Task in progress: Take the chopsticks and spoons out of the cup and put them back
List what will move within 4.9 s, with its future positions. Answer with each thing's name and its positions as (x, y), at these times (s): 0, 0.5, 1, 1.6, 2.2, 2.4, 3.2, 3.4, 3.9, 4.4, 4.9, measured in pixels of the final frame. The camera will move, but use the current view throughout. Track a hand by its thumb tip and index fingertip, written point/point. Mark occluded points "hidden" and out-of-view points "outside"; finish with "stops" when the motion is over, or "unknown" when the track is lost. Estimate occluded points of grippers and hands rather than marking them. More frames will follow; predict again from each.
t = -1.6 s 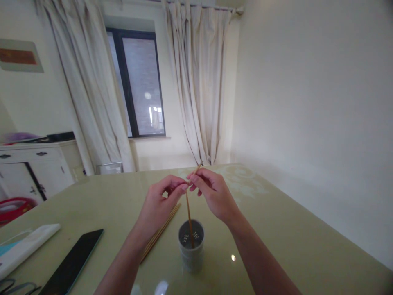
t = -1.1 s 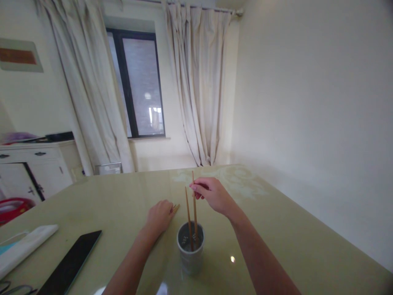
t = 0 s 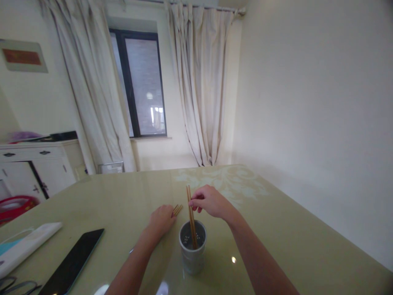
wooden chopstick: hidden hidden (166, 219) (193, 187) (200, 201) (200, 206) (198, 214) (198, 215) (199, 212) (197, 215) (197, 215)
wooden chopstick: hidden hidden hidden hidden hidden hidden (166, 220) (166, 220) (171, 206) (181, 196) (202, 189)
left hand: (172, 216)/(172, 217) (172, 218)/(172, 218) (173, 198)/(172, 203) (194, 188)/(191, 191) (167, 216)/(169, 217) (165, 218)/(167, 220) (165, 227)/(167, 222) (166, 228)/(168, 225) (174, 200)/(172, 203) (188, 190)/(186, 194) (178, 194)/(178, 200)
right hand: (189, 204)/(191, 210) (193, 217)/(192, 219) (199, 224)/(193, 220) (197, 181)/(195, 185) (203, 182)/(204, 189) (202, 187)/(203, 196) (198, 194)/(200, 205) (198, 194)/(201, 205) (199, 194)/(200, 202) (198, 187)/(200, 194) (210, 170)/(210, 178)

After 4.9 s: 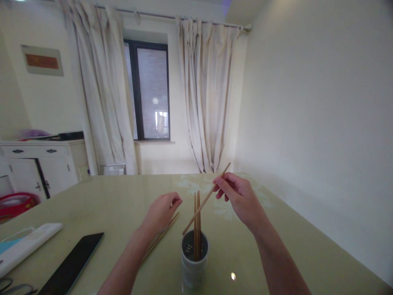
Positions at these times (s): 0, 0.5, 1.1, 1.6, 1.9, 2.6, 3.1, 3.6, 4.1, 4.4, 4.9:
wooden chopstick: (206, 198) (208, 211) (204, 220) (202, 223) (202, 224) hidden hidden hidden hidden hidden hidden
wooden chopstick: hidden hidden hidden hidden (163, 245) (191, 205) (205, 217) (205, 222) (204, 225) hidden hidden
wooden chopstick: hidden hidden hidden hidden hidden (162, 233) (162, 233) (176, 221) (165, 231) (169, 201) (184, 214)
left hand: (180, 201)/(180, 207) (169, 224)/(171, 223) (168, 223)/(169, 223) (169, 228)/(170, 227) (169, 219)/(168, 223) (184, 191)/(184, 200) (172, 219)/(172, 219) (172, 219)/(173, 221) (175, 203)/(175, 206) (169, 178)/(169, 174) (186, 194)/(182, 196)
right hand: (215, 178)/(214, 187) (212, 186)/(212, 196) (205, 201)/(206, 211) (202, 205)/(205, 217) (205, 199)/(210, 213) (218, 174)/(214, 177) (210, 186)/(209, 197) (206, 196)/(207, 206) (203, 200)/(207, 210) (197, 206)/(201, 212) (188, 219)/(192, 221)

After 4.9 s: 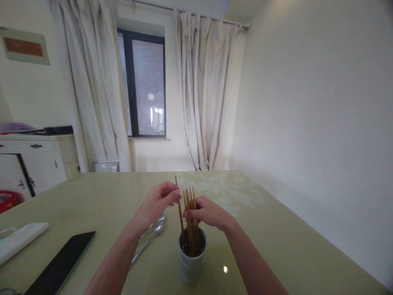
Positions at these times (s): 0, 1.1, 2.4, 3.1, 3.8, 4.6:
wooden chopstick: (181, 211) (188, 220) hidden hidden hidden hidden
short metal spoon: (149, 232) (152, 232) (183, 225) (194, 218) (192, 229) (192, 229)
long thin metal spoon: (146, 244) (146, 244) (146, 244) (161, 219) (151, 235) (194, 210)
left hand: (183, 190)/(178, 192) (156, 221)/(160, 220) (188, 202)/(183, 203) (160, 224)/(167, 218) (169, 212)/(169, 213) (178, 191)/(178, 196)
right hand: (184, 215)/(188, 218) (190, 204)/(198, 210) (185, 201)/(188, 201) (197, 207)/(193, 206) (193, 200)/(194, 206) (195, 191)/(194, 194)

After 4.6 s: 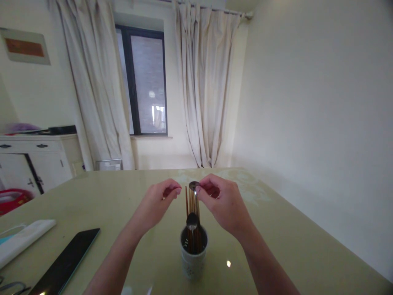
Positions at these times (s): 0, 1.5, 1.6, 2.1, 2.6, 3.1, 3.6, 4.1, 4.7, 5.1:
grey utensil cup: (193, 252) (193, 252) (193, 252) (192, 248) (195, 247) (211, 228) (233, 212) (243, 216) stops
bunch of wooden chopsticks: (193, 215) (193, 215) (193, 215) (193, 215) (199, 218) (217, 204) (241, 191) (252, 193) (248, 190) (248, 190)
short metal spoon: (193, 227) (193, 227) (193, 227) (193, 227) (191, 228) (206, 212) (231, 196) (243, 198) (240, 197) (240, 197)
long thin metal spoon: (196, 208) hidden hidden (189, 212) (187, 211) (205, 198) (231, 187) (242, 189) stops
white ceramic spoon: hidden (189, 191) (191, 191) (207, 218) (198, 234) (214, 219) (234, 205) (248, 206) stops
left hand: (180, 189)/(180, 194) (194, 192)/(196, 175) (195, 194)/(196, 174) (197, 243)/(173, 209) unknown
right hand: (197, 189)/(196, 192) (192, 187)/(192, 186) (195, 186)/(194, 186) (212, 206)/(209, 210) (195, 248)/(204, 220) (203, 232)/(214, 216) (227, 213)/(239, 206) (232, 213)/(254, 203) (178, 255)/(175, 256) (179, 252)/(175, 256)

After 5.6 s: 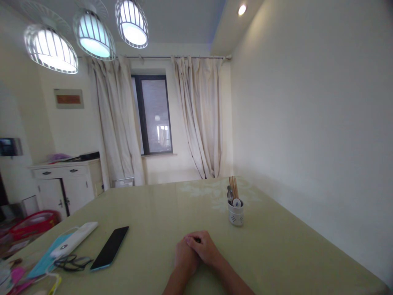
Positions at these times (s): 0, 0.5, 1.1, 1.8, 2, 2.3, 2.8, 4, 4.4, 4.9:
grey utensil cup: (236, 214) (236, 214) (236, 214) (236, 214) (236, 214) (236, 214) (236, 211) (191, 235) stops
bunch of wooden chopsticks: (234, 190) (234, 190) (234, 190) (234, 190) (234, 190) (234, 190) (234, 190) (190, 207) (191, 207) (191, 202)
short metal spoon: (230, 197) (230, 197) (230, 197) (230, 197) (230, 197) (230, 197) (230, 197) (185, 218) (183, 220) (182, 220)
long thin metal spoon: (229, 190) (229, 190) (229, 190) (229, 190) (229, 190) (229, 190) (229, 190) (184, 207) (186, 208) (187, 209)
white ceramic spoon: (237, 203) (237, 203) (237, 203) (237, 203) (237, 203) (237, 203) (237, 203) (191, 226) (192, 228) (189, 227)
right hand: (186, 238)/(183, 243) (186, 238)/(182, 238) (188, 246)/(183, 238) (186, 241)/(182, 239) (184, 242)/(180, 242) (188, 239)/(187, 238) (228, 204)/(250, 201) (188, 239)/(192, 223) stops

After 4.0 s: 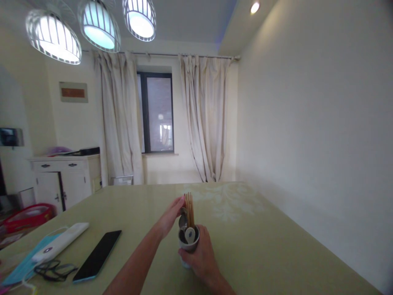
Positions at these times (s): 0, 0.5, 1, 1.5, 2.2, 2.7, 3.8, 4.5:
bunch of wooden chopsticks: (190, 215) (190, 217) (191, 211) (181, 187) (155, 250) (161, 253) (163, 243) (163, 243)
short metal spoon: (183, 225) (181, 229) (180, 228) (182, 227) (185, 225) (185, 225) (186, 220) (162, 200)
long thin metal spoon: (183, 214) (184, 215) (186, 217) (187, 218) (191, 218) (192, 219) (193, 217) (195, 222)
left hand: (185, 196)/(189, 200) (196, 202)/(196, 205) (195, 192)/(194, 196) (170, 163)/(172, 166) (173, 216)/(165, 218) (177, 222)/(174, 218) (176, 219)/(178, 219) (161, 190)/(160, 191)
right hand: (185, 250)/(191, 232) (184, 253)/(189, 234) (183, 253)/(188, 233) (183, 252)/(188, 232) (184, 247)/(192, 228) (184, 249)/(191, 227) (182, 246)/(196, 223) (195, 210)/(193, 213)

